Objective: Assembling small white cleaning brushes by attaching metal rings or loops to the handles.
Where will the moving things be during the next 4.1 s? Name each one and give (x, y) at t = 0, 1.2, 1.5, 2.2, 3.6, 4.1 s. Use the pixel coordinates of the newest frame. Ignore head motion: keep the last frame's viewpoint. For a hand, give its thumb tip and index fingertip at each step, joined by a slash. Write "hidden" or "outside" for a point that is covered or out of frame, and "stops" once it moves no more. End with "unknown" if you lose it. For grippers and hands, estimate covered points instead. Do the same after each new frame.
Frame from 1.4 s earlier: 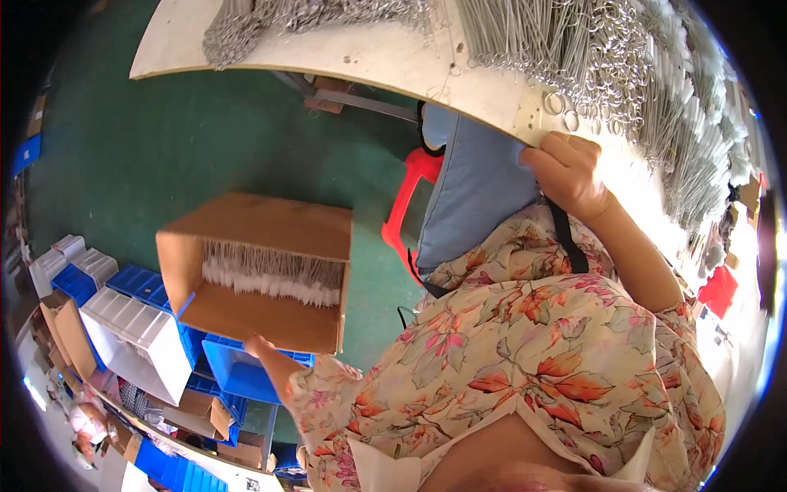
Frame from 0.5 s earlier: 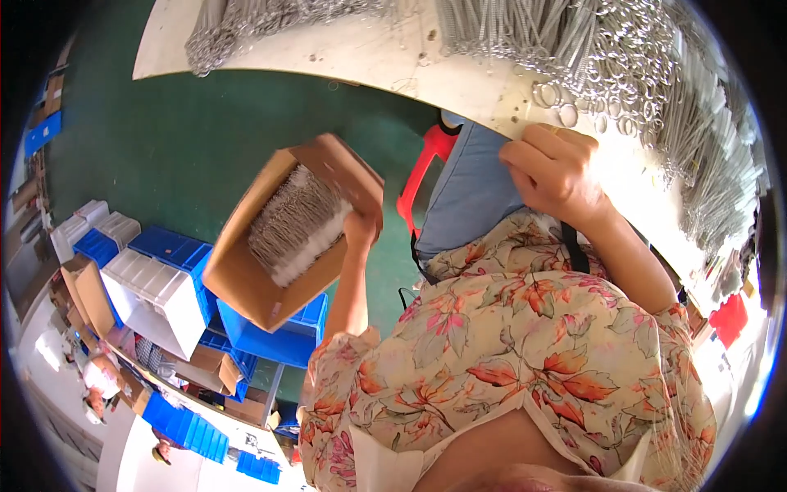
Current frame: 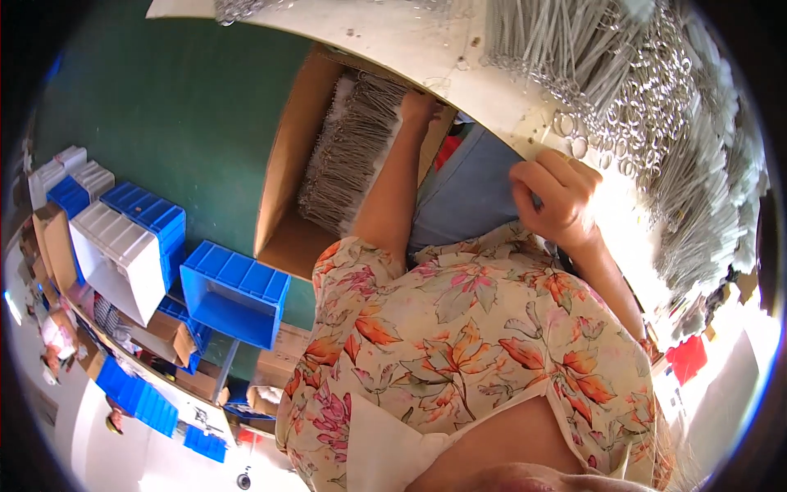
open cardboard box of brushes: (344, 160) (346, 173) (326, 172) stops
left hand: (437, 87)/(437, 92) (285, 235)/(269, 242) (321, 206)/(326, 213) (366, 172)/(358, 186) unknown
right hand: (527, 176)/(525, 180) (515, 163)/(502, 168) (535, 156)/(527, 162) (600, 145)/(594, 148) (701, 306)/(703, 294) (682, 418)/(694, 401)

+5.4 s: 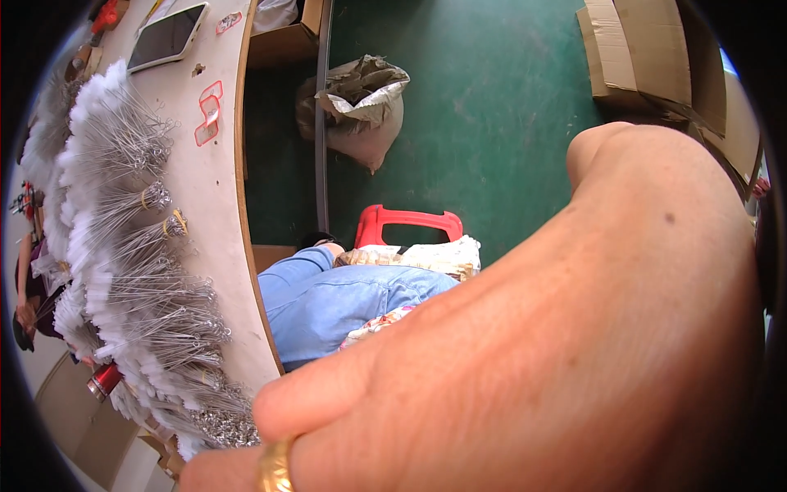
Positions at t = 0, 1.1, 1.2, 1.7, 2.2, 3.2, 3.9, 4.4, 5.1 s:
bunch of white wire brushes: hidden hidden hidden hidden hidden (174, 449) (184, 426) (181, 432) (192, 476)
left hand: (217, 437)/(215, 436) (262, 476)/(261, 475) (262, 476)/(262, 475) (272, 469)/(268, 468) (231, 463)/(227, 462) (176, 446)/(180, 444) (190, 422)/(194, 424) (187, 431)/(190, 431) (200, 479)/(194, 473)
right hand: (508, 363)/(460, 367) (332, 249)/(313, 267) (385, 235)/(403, 223) (386, 272)/(397, 275) (400, 256)/(412, 251) (408, 180)/(429, 179) (148, 365)/(141, 354) (63, 362)/(60, 349) (82, 193)/(83, 176)

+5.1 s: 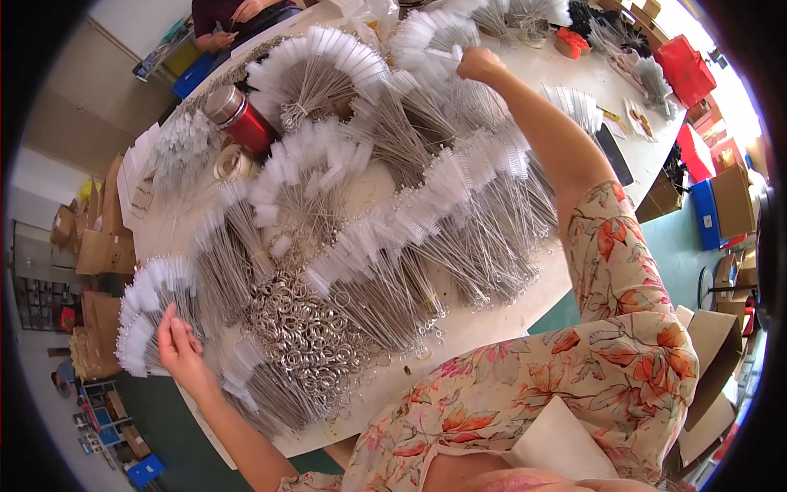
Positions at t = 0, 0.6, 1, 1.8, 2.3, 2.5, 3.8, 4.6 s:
bunch of white wire brushes: (165, 301) (247, 406) (266, 412) (272, 406) (298, 373) (363, 390) (477, 322) (439, 342)
metal ring: hidden hidden hidden hidden hidden hidden (330, 293) (362, 410)
left hand: (174, 319)/(170, 303) (262, 417)/(269, 403) (285, 423)/(292, 410) (294, 404)/(303, 393) (303, 355)/(295, 350) (345, 365)/(334, 369) (331, 293)/(325, 291) (358, 412)/(354, 398)
right hand: (462, 71)/(466, 65) (370, 108)/(382, 93) (388, 109)/(390, 97) (352, 68)/(361, 67) (317, 354)/(300, 329) (336, 333)/(326, 341) (428, 345)/(428, 338) (390, 399)/(376, 407)

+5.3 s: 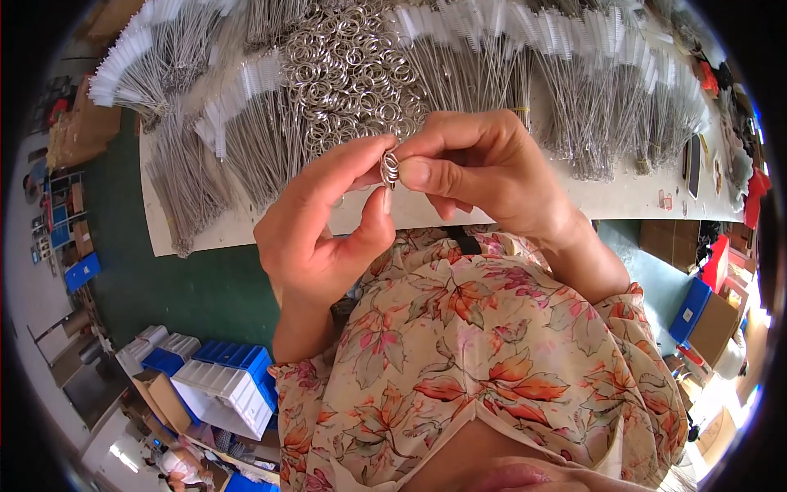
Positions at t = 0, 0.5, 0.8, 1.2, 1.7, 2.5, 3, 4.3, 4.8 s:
bunch of white wire brushes: (412, 178) (417, 176) (472, 181) (462, 183) stops
metal ring: (390, 167) (391, 167) (383, 206) (381, 205) (381, 205) (381, 205) (381, 205) (381, 205) hidden
bunch of white wire brushes: hidden hidden hidden hidden outside (565, 56) (566, 46) (671, 82) (601, 13)
left hand: (383, 183)/(366, 142) (367, 156)/(363, 119) (265, 129)/(253, 142) (264, 124)/(256, 132) (216, 105)/(219, 100) (160, 189)/(162, 192) (143, 152)/(144, 153) (249, 138)/(266, 125) (467, 92)/(473, 63)
right hand: (409, 168)/(396, 172) (406, 193)/(404, 190) (406, 209)/(395, 199) (484, 48)/(492, 42) (535, 2)/outside (572, 75)/(575, 73) (574, 72)/(574, 71) (669, 88)/(670, 89) (584, 30)/(553, 26)

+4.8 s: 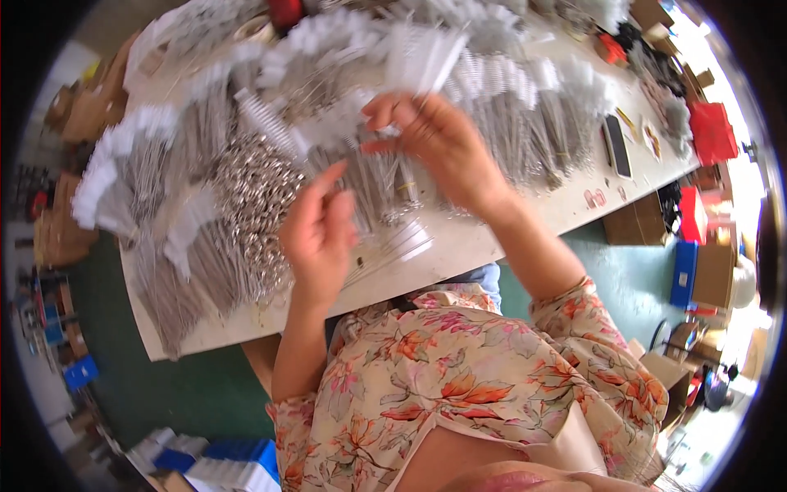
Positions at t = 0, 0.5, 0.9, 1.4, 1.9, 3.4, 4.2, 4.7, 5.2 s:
bunch of white wire brushes: (384, 260) (384, 260) (384, 260) (384, 260) (364, 271) (348, 284) (334, 299) (328, 302) (314, 315)
metal ring: hidden hidden hidden hidden (308, 292) (281, 295) (280, 279) (268, 291) (253, 311)
bunch of white wire brushes: (418, 80) (369, 280) (336, 259) (420, 281) (397, 259) (316, 299) (313, 312) (306, 317) (286, 339)
left hand: (340, 199)/(339, 173) (367, 223)/(359, 209) (359, 300)/(267, 187) (355, 295)/(333, 278) (310, 286)/(310, 289) (292, 286)/(277, 268) (282, 274)/(287, 258) (265, 276)/(275, 267) (245, 296)/(256, 286)
right hand: (403, 109)/(382, 117) (362, 163)/(339, 175) (327, 259)/(323, 263) (410, 275)/(413, 274) (353, 295)/(349, 290) (309, 286)/(309, 276) (311, 280)/(307, 271) (299, 285)/(296, 273) (289, 314)/(278, 300)

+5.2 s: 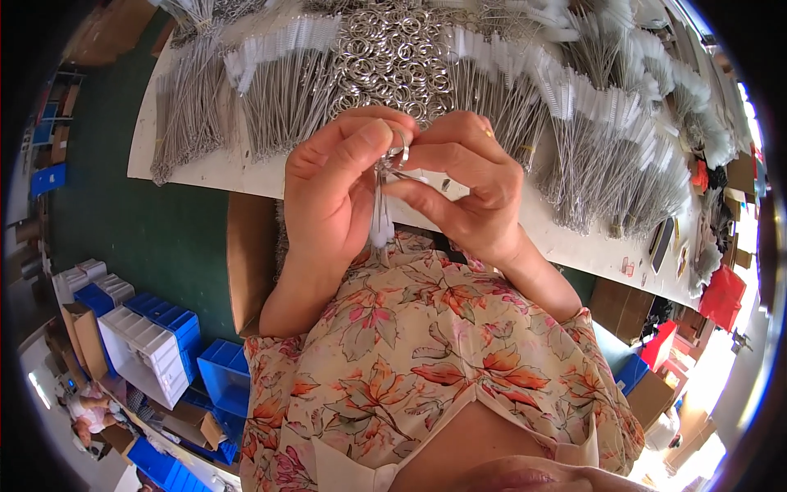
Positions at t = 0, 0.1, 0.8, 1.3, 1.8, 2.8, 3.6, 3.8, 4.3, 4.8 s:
bunch of white wire brushes: (382, 207) (380, 199) (287, 222) (306, 330) hidden hidden hidden hidden hidden hidden
metal ring: (397, 150) (399, 152) (348, 178) (275, 321) hidden hidden hidden hidden hidden hidden
bunch of white wire brushes: (382, 212) (380, 204) (287, 221) (306, 329) hidden hidden hidden hidden hidden hidden
small bunch of white wire brushes: hidden hidden hidden hidden hidden outside outside outside outside (222, 47)
small bunch of white wire brushes: hidden hidden hidden hidden hidden (571, 84) outside (678, 92) (700, 101) (572, 21)
left hand: (372, 130)/(396, 128) (370, 131)/(397, 129) (286, 234)/(280, 218) (295, 328)/(290, 333) (179, 289)/(177, 284) outside outside outside outside (227, 78)/(251, 70)
right hand: (394, 185)/(404, 162) (396, 193)/(409, 163) (376, 159)/(352, 174) (356, 170)/(342, 184) (393, 151)/(378, 160) (583, 81)/(572, 84) outside (672, 87)/(668, 86) (698, 94)/(696, 93) (584, 38)/(586, 35)

